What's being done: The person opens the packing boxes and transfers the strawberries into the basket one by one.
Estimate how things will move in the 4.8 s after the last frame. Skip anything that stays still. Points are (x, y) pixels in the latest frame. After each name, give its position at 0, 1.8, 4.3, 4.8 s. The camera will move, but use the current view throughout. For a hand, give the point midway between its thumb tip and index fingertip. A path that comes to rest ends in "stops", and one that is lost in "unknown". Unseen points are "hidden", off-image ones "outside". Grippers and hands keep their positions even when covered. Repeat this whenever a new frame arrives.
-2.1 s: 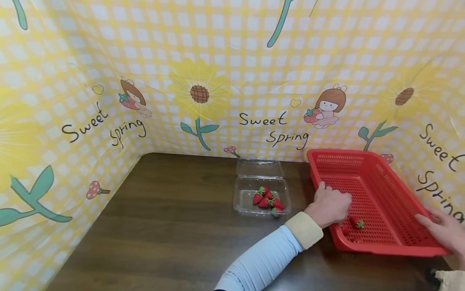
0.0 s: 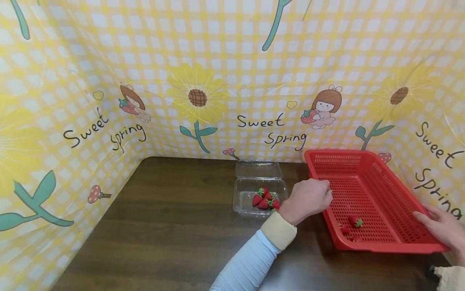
red strawberry with green leaves: (257, 200) hidden (356, 194) (371, 197)
left hand: (317, 194) (254, 195) (343, 200) (355, 210)

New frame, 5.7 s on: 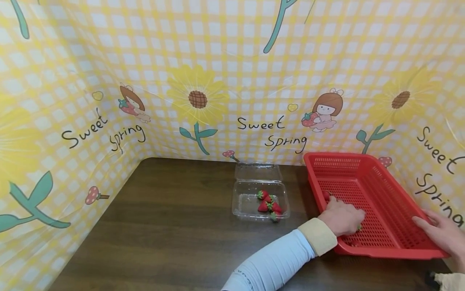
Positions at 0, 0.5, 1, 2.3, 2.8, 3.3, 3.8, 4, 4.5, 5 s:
left hand: (346, 225) (347, 222) (335, 191) (262, 185) (260, 193) (256, 194) (256, 192) (257, 189) (257, 186) (265, 175)

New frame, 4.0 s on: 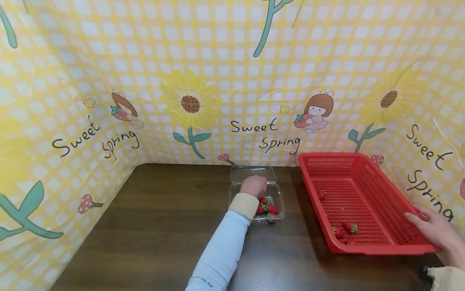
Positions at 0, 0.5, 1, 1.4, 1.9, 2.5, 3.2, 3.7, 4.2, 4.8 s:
red strawberry with green leaves: hidden hidden hidden (298, 181) (337, 204) (353, 229) hidden hidden (352, 241) (352, 241)
left hand: (252, 191) (252, 188) (260, 177) (290, 182) (327, 205) (341, 229) (336, 238) (342, 223) (324, 198) (282, 183)

